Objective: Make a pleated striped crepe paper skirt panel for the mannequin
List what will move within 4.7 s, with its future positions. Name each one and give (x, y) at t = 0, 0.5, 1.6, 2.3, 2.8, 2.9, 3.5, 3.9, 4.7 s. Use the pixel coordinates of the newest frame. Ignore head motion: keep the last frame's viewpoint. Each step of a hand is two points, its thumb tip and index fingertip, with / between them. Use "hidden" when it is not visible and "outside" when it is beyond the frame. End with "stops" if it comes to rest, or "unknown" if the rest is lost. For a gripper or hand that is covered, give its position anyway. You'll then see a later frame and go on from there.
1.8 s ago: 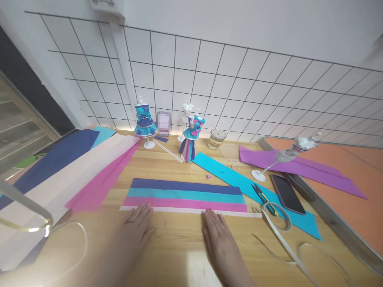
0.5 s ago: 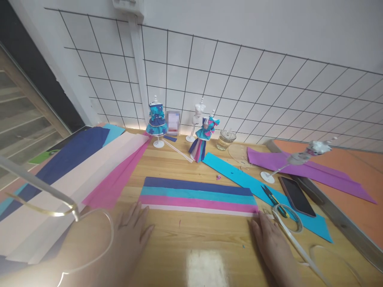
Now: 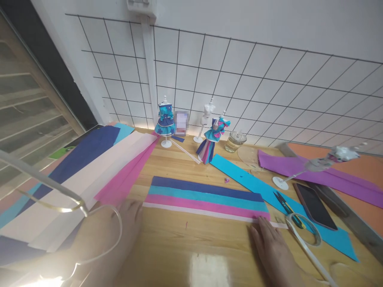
yellow and green thread snips: (288, 209) (288, 209) (332, 212) (243, 238) (207, 242) (208, 242) (210, 242) stops
left hand: (139, 208)/(141, 204) (144, 199)/(145, 200) (147, 198)/(146, 203) (147, 199)/(145, 204) (145, 200)/(145, 205) (144, 200)/(144, 206) stops
right hand: (252, 233)/(254, 220) (252, 232)/(250, 220) (335, 214)/(333, 215) (250, 237)/(242, 234) (214, 242)/(206, 235) (213, 236)/(204, 230) (178, 212)/(179, 216) (170, 189)/(169, 182) (153, 200)/(154, 200)

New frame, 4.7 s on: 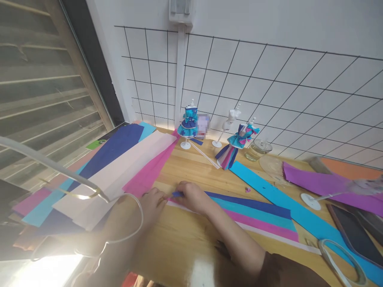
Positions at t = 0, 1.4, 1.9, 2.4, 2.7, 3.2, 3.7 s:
left hand: (166, 199)/(168, 199) (167, 203)/(165, 206) (168, 203)/(163, 206) unknown
right hand: (177, 198)/(176, 198) (171, 206)/(176, 205) (180, 202)/(176, 188) (241, 237)/(235, 225) (247, 268)/(239, 252) (289, 246)/(283, 238) (299, 241)/(302, 240)

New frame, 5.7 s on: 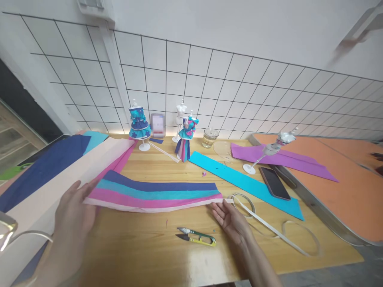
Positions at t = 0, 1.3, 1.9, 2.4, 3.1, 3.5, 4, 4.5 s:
yellow and green thread snips: (197, 237) (197, 238) (210, 236) (212, 229) (210, 215) stops
left hand: (93, 182)/(83, 178) (209, 195)/(209, 199) (207, 194)/(203, 194) stops
right hand: (221, 201)/(220, 201) (209, 231)/(204, 225) (219, 242)/(215, 231) (219, 219)/(209, 229) (216, 204)/(208, 212) stops

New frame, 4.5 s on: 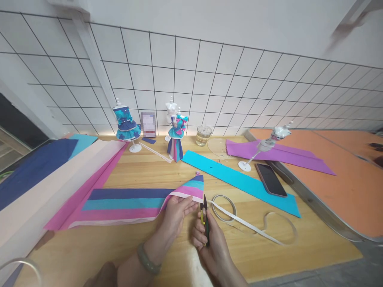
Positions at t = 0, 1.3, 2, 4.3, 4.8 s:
striped crepe paper panel: (139, 205) (138, 204) (147, 201) hidden hidden
yellow and green thread snips: (205, 217) (266, 207) (226, 202) hidden hidden
double-sided tape roll: (224, 208) (272, 203) (269, 203) (269, 203) hidden
left hand: (194, 196)/(193, 196) (190, 193)/(189, 190) (204, 206)/(205, 200) (176, 188)/(174, 182) (195, 199)/(195, 190)
right hand: (208, 208)/(200, 216) (274, 222)/(269, 212) (214, 204)/(212, 199) unknown

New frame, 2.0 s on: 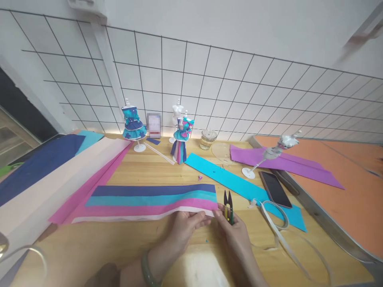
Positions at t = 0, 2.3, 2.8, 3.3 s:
striped crepe paper panel: (150, 202) hidden hidden (278, 221)
left hand: (207, 211)/(208, 205) (179, 191)/(176, 185) (197, 203)/(198, 194) outside/(253, 274)

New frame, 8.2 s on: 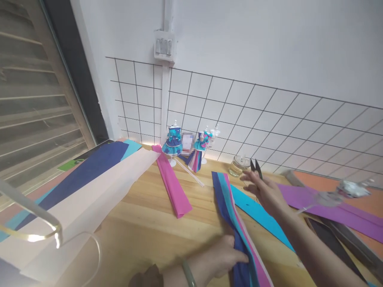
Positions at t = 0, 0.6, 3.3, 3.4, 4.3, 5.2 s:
striped crepe paper panel: (239, 235) (230, 220) (226, 227) (225, 226) (226, 220) (228, 222)
yellow and green thread snips: (257, 171) (259, 217) hidden hidden (261, 236) (263, 238)
left hand: (250, 266)/(256, 255) (240, 230)/(239, 215) (231, 225)/(228, 217) (230, 225)/(227, 217) (224, 216)/(228, 213) (227, 226)/(233, 222)
right hand: (251, 173)/(244, 174) (252, 219)/(246, 231) unknown

